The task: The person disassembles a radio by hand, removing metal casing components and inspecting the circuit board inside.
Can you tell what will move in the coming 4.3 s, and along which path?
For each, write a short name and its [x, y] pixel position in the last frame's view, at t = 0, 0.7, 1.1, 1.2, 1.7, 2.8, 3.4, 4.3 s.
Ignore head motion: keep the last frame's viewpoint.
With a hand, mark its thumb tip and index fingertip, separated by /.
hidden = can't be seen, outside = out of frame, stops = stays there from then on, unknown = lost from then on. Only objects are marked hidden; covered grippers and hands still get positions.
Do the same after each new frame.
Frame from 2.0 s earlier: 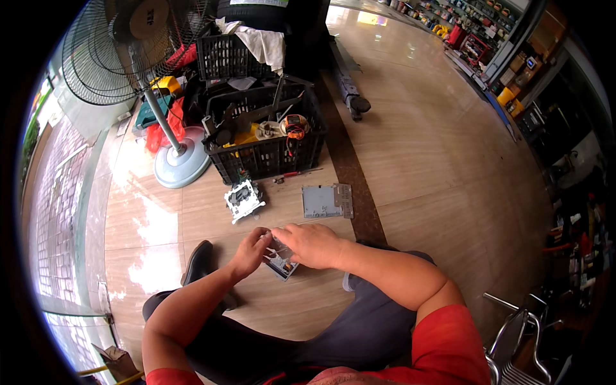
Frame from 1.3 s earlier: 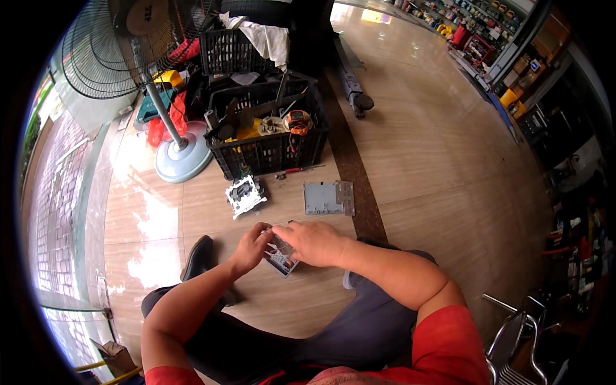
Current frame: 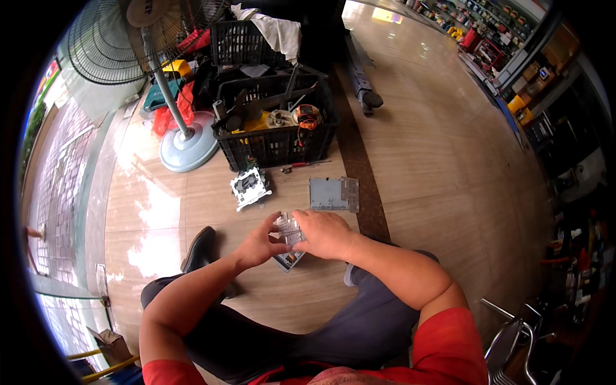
perforated metal plate: [290, 229] [287, 233] [287, 234] [289, 234] [290, 234] [291, 238] [290, 243] [289, 245]
left hand: [289, 247]/[278, 213] [292, 251]/[277, 213] [290, 253]/[279, 217] [291, 254]/[280, 217] [294, 252]/[282, 217] [290, 228]/[282, 223] stops
right hand: [297, 247]/[301, 220] [297, 249]/[299, 223] [298, 251]/[298, 225] [299, 252]/[300, 225] [300, 253]/[297, 222] [301, 255]/[290, 223] [301, 260]/[284, 227] [301, 261]/[286, 234]

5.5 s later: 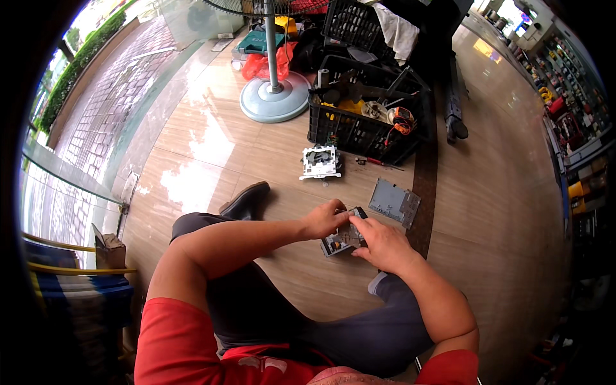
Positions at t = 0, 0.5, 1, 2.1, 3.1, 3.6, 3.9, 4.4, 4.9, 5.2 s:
perforated metal plate: [347, 234] [351, 232] [355, 230] [356, 235] [362, 224] [359, 217] [357, 218] [357, 221] [350, 223] [348, 222]
left hand: [353, 213]/[343, 213] [352, 213]/[343, 215] [352, 215]/[345, 216] [355, 229]/[347, 219] [350, 241]/[352, 212] [348, 235]/[343, 219] [344, 234]/[340, 221] [344, 239]/[337, 226] [350, 213]/[348, 220] [350, 210]/[352, 216]
right hand: [356, 253]/[353, 218] [361, 251]/[359, 218] [366, 253]/[365, 221] [368, 255]/[368, 228] [371, 243]/[379, 216] [365, 239]/[376, 212] [365, 241]/[376, 215] [367, 247]/[375, 221] [359, 237]/[358, 211] [353, 238]/[353, 209]

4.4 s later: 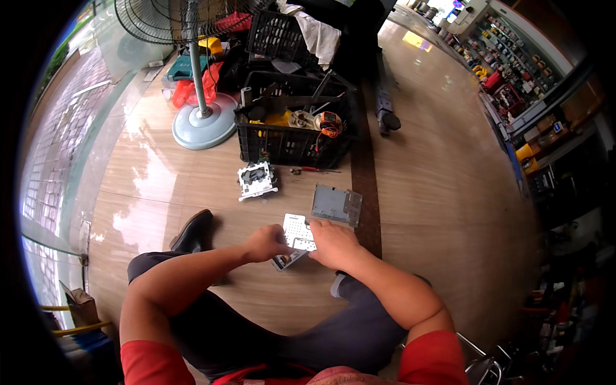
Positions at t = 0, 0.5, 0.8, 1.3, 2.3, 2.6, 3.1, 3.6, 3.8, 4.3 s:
perforated metal plate: [299, 232] [292, 236] [289, 235] [284, 230] [286, 225] [286, 225] [284, 218] stops
left hand: [290, 251]/[281, 241] [290, 226]/[291, 233] [289, 223]/[293, 228] [288, 217]/[296, 222] [285, 209]/[301, 214] [279, 200]/[308, 223] [272, 191]/[300, 210] stops
right hand: [314, 254]/[316, 228] [304, 248]/[296, 222] [297, 249]/[290, 222] [293, 259]/[283, 222] [313, 220]/[307, 220] [318, 214]/[315, 213] [314, 216]/[316, 215] [310, 230]/[311, 234] [311, 228]/[311, 234] [313, 227]/[316, 230]

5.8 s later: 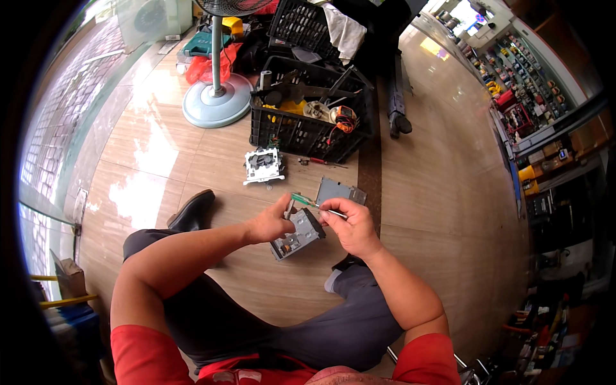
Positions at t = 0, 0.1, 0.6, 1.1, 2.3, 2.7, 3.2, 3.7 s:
perforated metal plate: [289, 211] [289, 211] [292, 215] [301, 237] [309, 218] [308, 217] [311, 216] [313, 213]
left hand: [293, 229]/[299, 198] [292, 229]/[299, 197] [289, 233]/[289, 194] [291, 248]/[298, 222] [305, 239]/[299, 198] [307, 236]/[298, 197] [310, 240]/[302, 202] [312, 235]/[302, 202]
right hand: [324, 215]/[320, 209] [325, 214]/[321, 209] [323, 216]/[320, 210] [308, 228]/[307, 224] [310, 223]/[317, 208] [308, 228]/[316, 209] [311, 227]/[316, 203] [315, 224]/[317, 200]

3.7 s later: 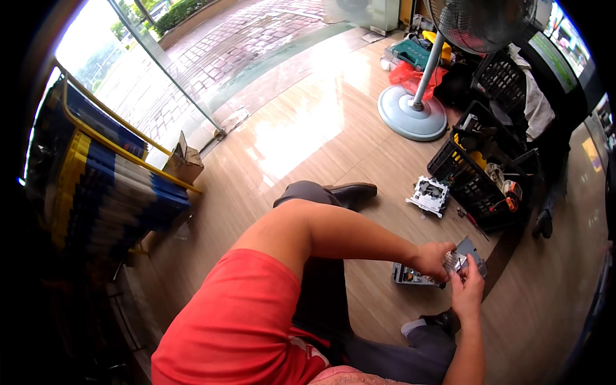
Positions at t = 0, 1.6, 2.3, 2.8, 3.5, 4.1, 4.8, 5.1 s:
perforated metal plate: [456, 263] [455, 265] [458, 250] [462, 250] [464, 272] [460, 282] [459, 288] [458, 294]
left hand: [444, 280]/[452, 248] [452, 254]/[445, 255] [454, 241]/[449, 245] [461, 242]/[454, 245] [426, 287]/[429, 276] [425, 288]/[428, 276] [415, 315]/[423, 302] [413, 308]/[419, 298]
right hand: [453, 273]/[467, 254] [466, 269]/[480, 253] [450, 270]/[459, 268] [449, 270]/[461, 266] [460, 281]/[472, 285] [456, 291]/[468, 294] stops

